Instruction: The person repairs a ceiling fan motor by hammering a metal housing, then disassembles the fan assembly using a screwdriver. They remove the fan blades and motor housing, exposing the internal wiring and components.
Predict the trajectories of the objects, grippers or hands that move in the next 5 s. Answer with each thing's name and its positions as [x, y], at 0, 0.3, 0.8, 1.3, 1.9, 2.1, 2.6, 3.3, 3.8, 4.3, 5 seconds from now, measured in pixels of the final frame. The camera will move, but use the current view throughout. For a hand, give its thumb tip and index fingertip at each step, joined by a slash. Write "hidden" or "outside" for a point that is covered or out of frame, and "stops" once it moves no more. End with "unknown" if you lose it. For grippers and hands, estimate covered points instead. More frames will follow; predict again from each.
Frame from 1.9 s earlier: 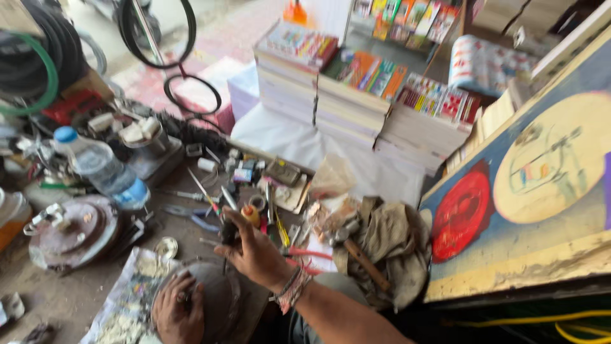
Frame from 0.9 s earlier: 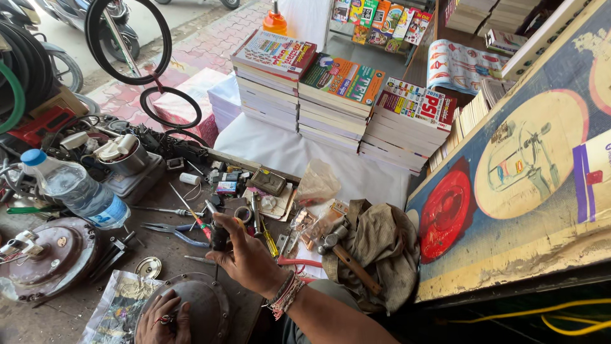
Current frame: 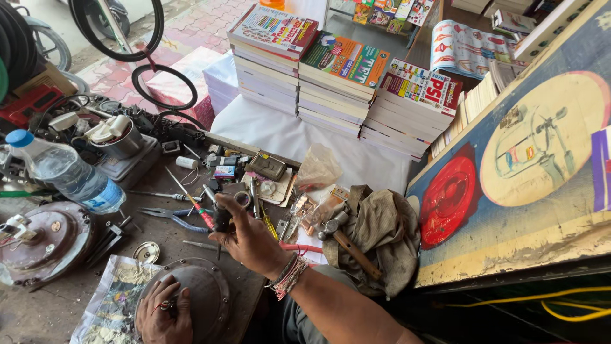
black-handled screwdriver: [221, 220] [218, 221] [221, 208] [198, 234] [194, 241] [193, 243] [187, 252] [200, 242] [184, 244] [185, 249] [189, 244]
right hand: [211, 240]/[222, 196] [209, 239]/[220, 195] [209, 223]/[221, 185] [196, 250]/[192, 209] [196, 258]/[182, 219] [196, 260]/[181, 222] [188, 268]/[171, 230] [206, 256]/[194, 217] [192, 256]/[176, 239] [178, 265]/[165, 230] [179, 261]/[172, 222]

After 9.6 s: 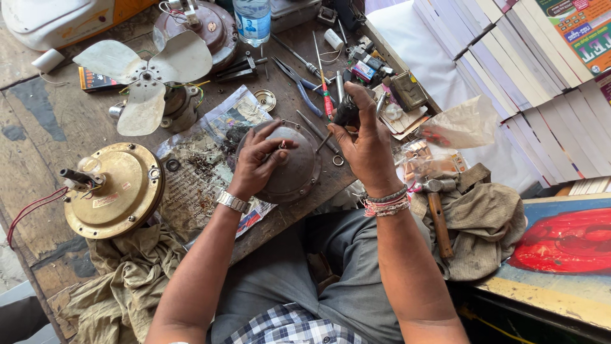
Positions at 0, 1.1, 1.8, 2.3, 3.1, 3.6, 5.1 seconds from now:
black-handled screwdriver: [344, 115] [343, 114] [343, 114] [340, 115] [339, 114] [338, 113] [350, 130]
left hand: [288, 154]/[291, 145] [287, 155]/[290, 146] [283, 156]/[288, 140] [287, 154]/[274, 133] [288, 155]/[283, 148] [289, 154]/[289, 144] [180, 207]/[197, 207]
right hand: [329, 126]/[352, 84] [325, 125]/[354, 85] [325, 123]/[356, 82] [321, 123]/[351, 81] [321, 122]/[350, 83] [321, 122]/[349, 82] [345, 152]/[350, 136]

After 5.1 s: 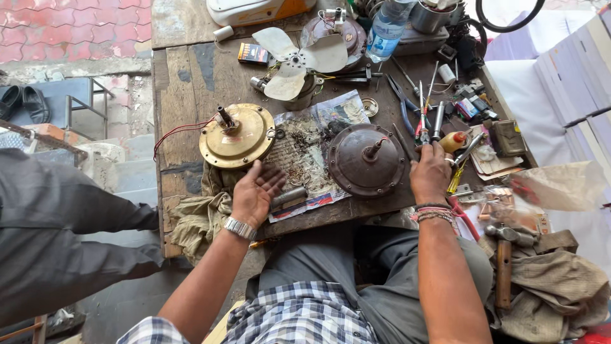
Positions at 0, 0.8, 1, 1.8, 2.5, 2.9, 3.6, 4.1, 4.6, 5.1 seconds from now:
small fan motor with three white blades: [299, 76] [299, 76] [302, 69] [467, 131] [459, 125] [444, 118] [399, 68] [412, 101] [425, 97] [399, 47]
left hand: [256, 162]/[269, 167] [260, 93]/[269, 94] [258, 83]/[265, 76] [344, 96]/[373, 90] [384, 140]/[388, 130] [366, 119]/[373, 111] [313, 76]/[333, 61] [366, 120]/[355, 101] [376, 112]/[365, 96] [310, 56]/[340, 47]
right hand: [412, 162]/[422, 148] [372, 172]/[382, 168] [370, 172]/[379, 167] [450, 154]/[408, 131] [419, 151]/[431, 122] [455, 153]/[432, 115] [461, 160]/[421, 139] [399, 150]/[416, 128] [374, 221]/[366, 215] [322, 296]/[315, 276]

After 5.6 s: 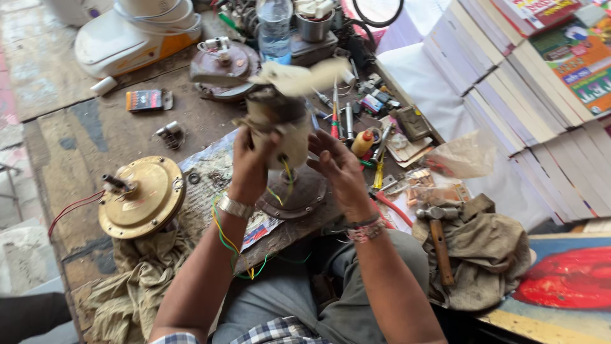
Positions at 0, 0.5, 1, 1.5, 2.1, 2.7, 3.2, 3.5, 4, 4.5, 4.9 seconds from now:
small fan motor with three white blades: [280, 122] [288, 126] [290, 128] [290, 128] [306, 133] [324, 130] [330, 129] [325, 134] [304, 146] stops
left hand: [275, 135]/[268, 117] [301, 146]/[278, 122] [301, 147]/[279, 123] [299, 148]/[278, 125] [305, 153]/[289, 128] [289, 166]/[285, 149] [252, 267]/[241, 266] [202, 212]/[191, 220] [296, 185]/[276, 147] stops
right hand: [324, 156]/[319, 137] [367, 221]/[342, 212] [352, 245]/[345, 251] [354, 204]/[349, 218] [321, 153]/[315, 135] [359, 130]/[310, 133] [368, 131]/[314, 132] [362, 132]/[308, 134] [319, 163]/[311, 146] [320, 162]/[312, 143] [324, 162]/[315, 143]

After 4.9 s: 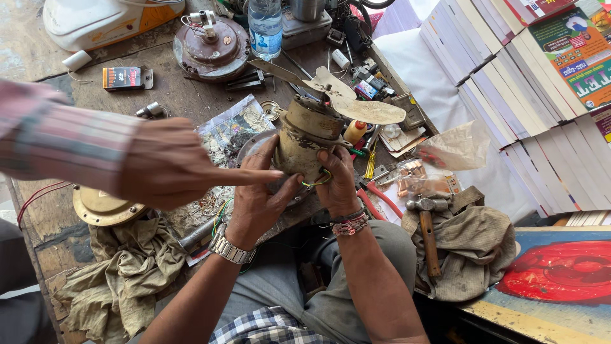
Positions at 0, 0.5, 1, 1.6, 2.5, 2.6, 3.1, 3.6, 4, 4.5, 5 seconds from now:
left hand: [299, 178]/[275, 135] [301, 182]/[307, 169] [297, 182]/[296, 168] [299, 181]/[280, 142] [310, 172]/[300, 141] [312, 171]/[300, 140] [312, 177]/[296, 127] [310, 179]/[294, 129] [312, 180]/[294, 131] [314, 182]/[308, 150] [314, 186]/[306, 150]
right hand: [325, 153]/[315, 133] [325, 151]/[315, 132] [324, 150]/[312, 133] [324, 149]/[312, 132] [345, 135]/[305, 130] stops

